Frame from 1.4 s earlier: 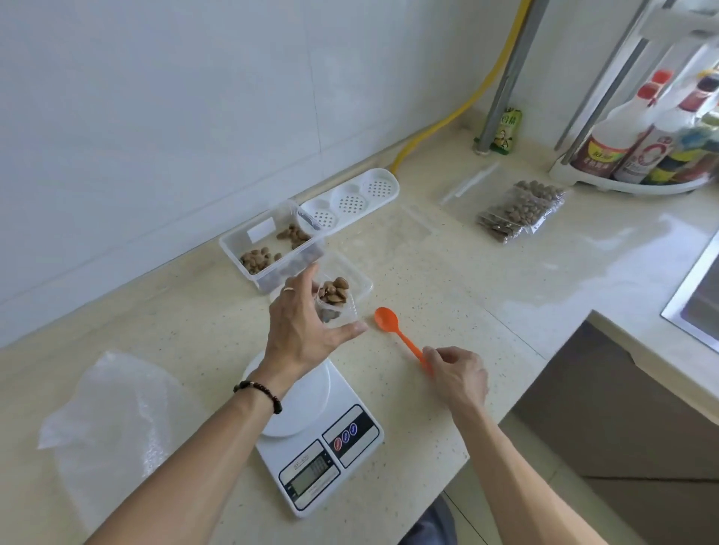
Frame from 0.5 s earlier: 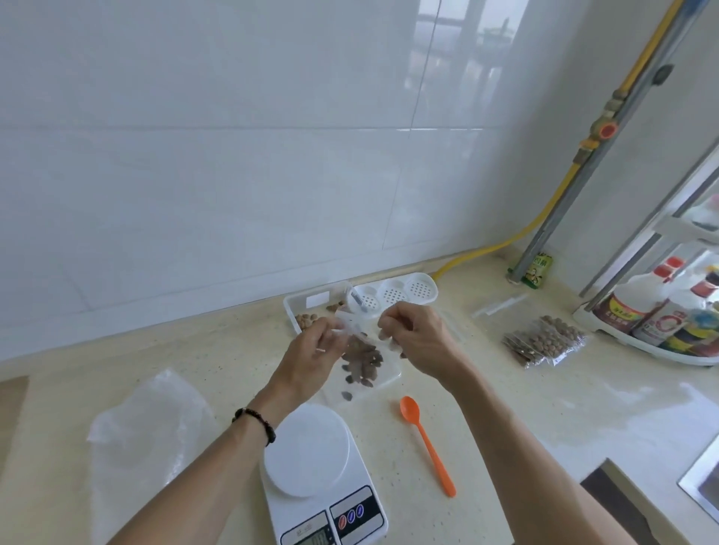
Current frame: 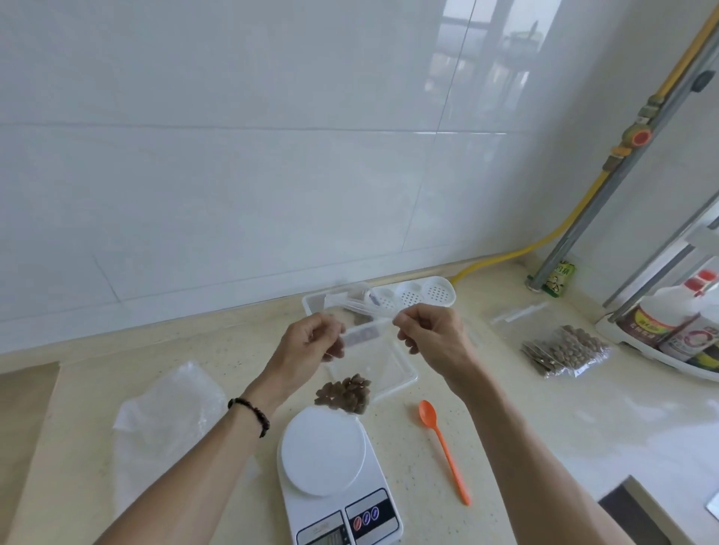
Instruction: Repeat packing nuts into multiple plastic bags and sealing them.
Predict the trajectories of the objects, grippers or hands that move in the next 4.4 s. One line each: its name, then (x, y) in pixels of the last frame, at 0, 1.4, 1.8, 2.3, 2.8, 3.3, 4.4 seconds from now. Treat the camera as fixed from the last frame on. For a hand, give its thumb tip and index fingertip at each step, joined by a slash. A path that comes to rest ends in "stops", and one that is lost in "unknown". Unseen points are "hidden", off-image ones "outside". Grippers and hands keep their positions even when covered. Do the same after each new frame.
small clear zip bag: (354, 369) (346, 441) (346, 441) (346, 441) (346, 441) (359, 421) (428, 377)
left hand: (335, 327)/(343, 337) (297, 504)/(271, 466) outside/(274, 499) (318, 518)/(289, 465) (377, 401)/(363, 368) (378, 374)/(368, 384) (437, 308)/(430, 320)
right hand: (398, 318)/(395, 329) (371, 444)/(375, 398) (376, 476)/(378, 424) (381, 453)/(386, 406) (446, 410)/(447, 413) (411, 415)/(406, 420) (459, 326)/(455, 327)

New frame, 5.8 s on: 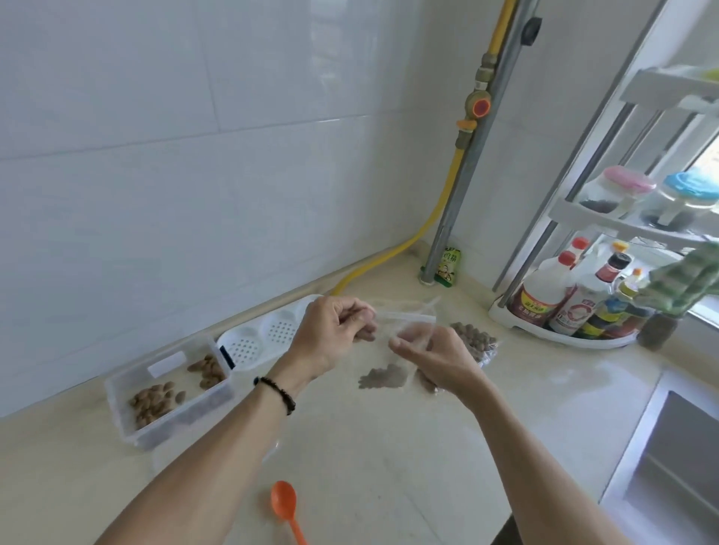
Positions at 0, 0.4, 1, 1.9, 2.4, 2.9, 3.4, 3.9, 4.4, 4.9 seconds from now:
small clear zip bag: (389, 354) (456, 317) (449, 334) (440, 348) stops
small clear zip bag: (321, 369) (321, 369) (321, 369) (321, 369) (331, 370) (212, 457) outside outside stops
left hand: (368, 313)/(375, 320) (427, 289)/(427, 297) (431, 299)/(425, 305) (326, 381)/(306, 359) (310, 371)/(317, 365) (139, 468)/(149, 459) outside outside outside outside
right hand: (389, 340)/(399, 350) (483, 321)/(491, 322) (479, 324)/(483, 316) (354, 360)/(356, 348) (356, 354)/(355, 353) (257, 426)/(251, 435) (194, 541)/(208, 514) outside outside outside

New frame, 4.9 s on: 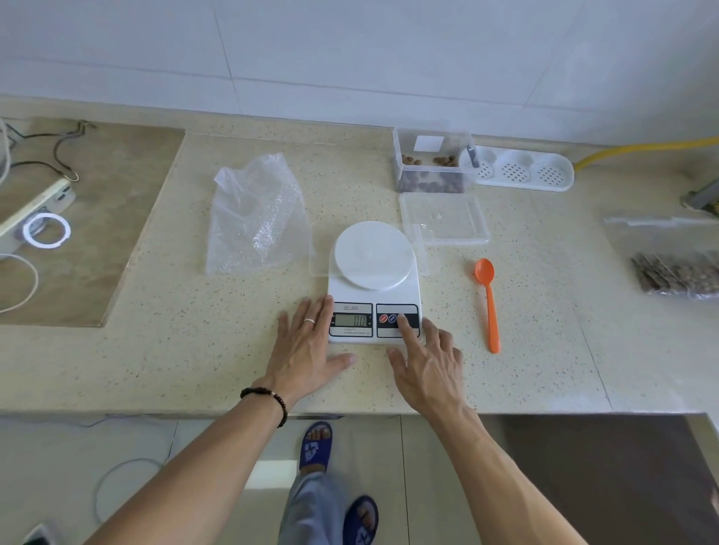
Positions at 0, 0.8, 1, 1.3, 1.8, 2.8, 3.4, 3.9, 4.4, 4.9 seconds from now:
orange plastic spoon: (490, 303) (490, 303) (490, 303) (486, 297) (442, 239) (502, 132) (489, 126) (466, 144) (443, 146) (442, 168)
small clear zip bag: (372, 253) (372, 253) (372, 253) (372, 253) (377, 253) (459, 153) (451, 121) (408, 128) (398, 142) (399, 140)
left hand: (356, 351)/(325, 291) (357, 324)/(339, 279) (396, 283)/(382, 250) (429, 256)/(421, 230) (400, 234)/(401, 226) (429, 130)/(428, 144) (457, 155)/(452, 111) (417, 154)/(407, 117) (402, 165)/(394, 129) (401, 163)/(395, 124)
right hand: (393, 343)/(404, 310) (420, 324)/(433, 306) (467, 308)/(482, 306) (487, 303)/(493, 305) (432, 250)/(435, 250) (491, 147)/(486, 143) (466, 135)/(463, 138) (483, 148)/(481, 133) (462, 143)/(454, 141) (464, 160)/(456, 158)

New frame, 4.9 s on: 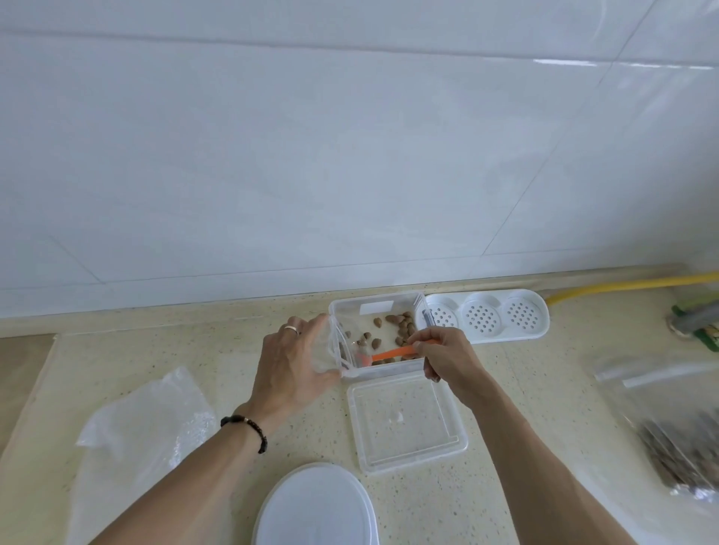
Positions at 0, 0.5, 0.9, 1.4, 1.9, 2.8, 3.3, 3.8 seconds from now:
orange plastic spoon: (395, 353) (417, 329) (396, 320) (436, 309) (429, 339) (405, 330) (383, 309) (416, 296)
small clear zip bag: (334, 346) (333, 336) (348, 331) (342, 335) (343, 341) (327, 329) (341, 326) (334, 323)
left hand: (341, 371)/(327, 314) (337, 356)/(325, 305) (365, 348)/(342, 295) (360, 359)/(330, 297) (357, 369)/(331, 300) (336, 350)/(317, 300) (361, 340)/(330, 290) (355, 343)/(321, 295)
right hand: (422, 348)/(411, 347) (456, 334)/(447, 329) (428, 314)/(417, 323) (466, 305)/(451, 307) (450, 331)/(436, 336) (445, 337)/(433, 330) (415, 305)/(399, 310) (449, 299)/(433, 298)

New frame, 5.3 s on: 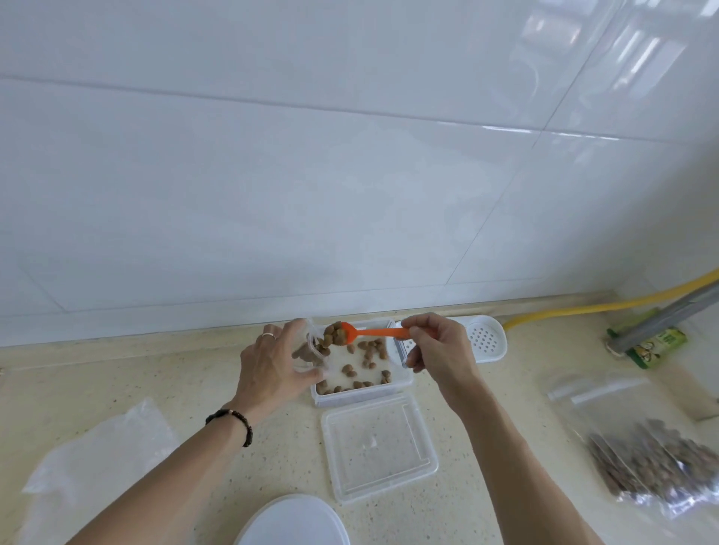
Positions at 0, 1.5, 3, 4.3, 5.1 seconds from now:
orange plastic spoon: (376, 331) (400, 358) (384, 322) outside outside
small clear zip bag: (311, 348) (312, 359) (325, 343) (408, 472) outside
left hand: (328, 369)/(308, 325) (323, 376)/(301, 337) (337, 360)/(312, 318) (418, 495)/(390, 419) outside/(429, 509)
right hand: (417, 332)/(403, 328) (425, 354)/(410, 359) (427, 321)/(412, 317) outside outside

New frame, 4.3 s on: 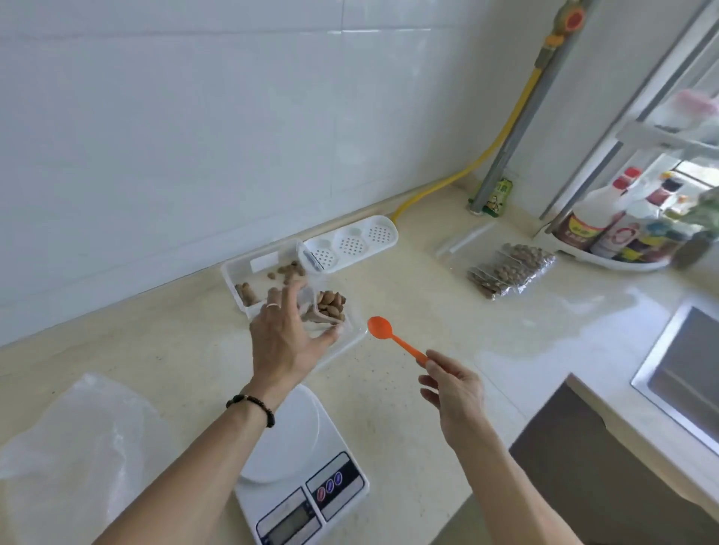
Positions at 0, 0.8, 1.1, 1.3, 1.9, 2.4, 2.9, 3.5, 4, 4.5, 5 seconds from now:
orange plastic spoon: (404, 345) (414, 427) stops
small clear zip bag: (326, 308) (376, 361) (365, 331) (357, 326) (341, 349) (314, 379) (272, 384) (299, 415) (299, 429) stops
left hand: (342, 327)/(305, 286) (393, 381)/(349, 326) (384, 368)/(336, 294) (372, 337)/(329, 289) (316, 283)/(319, 302) (295, 285)/(304, 299) (253, 364)/(251, 379) (267, 395)/(261, 377) (262, 538)/(227, 503) (265, 533)/(227, 486) (309, 405)/(290, 366)
right hand: (427, 365)/(424, 355) (427, 355)/(415, 375) (395, 344)/(390, 358) (389, 325)/(384, 339) (385, 310)/(380, 318) (347, 309)/(345, 317) (333, 344)/(329, 347) (357, 383)/(376, 351) (327, 482)/(319, 413) (317, 471)/(311, 408) (385, 383)/(392, 368)

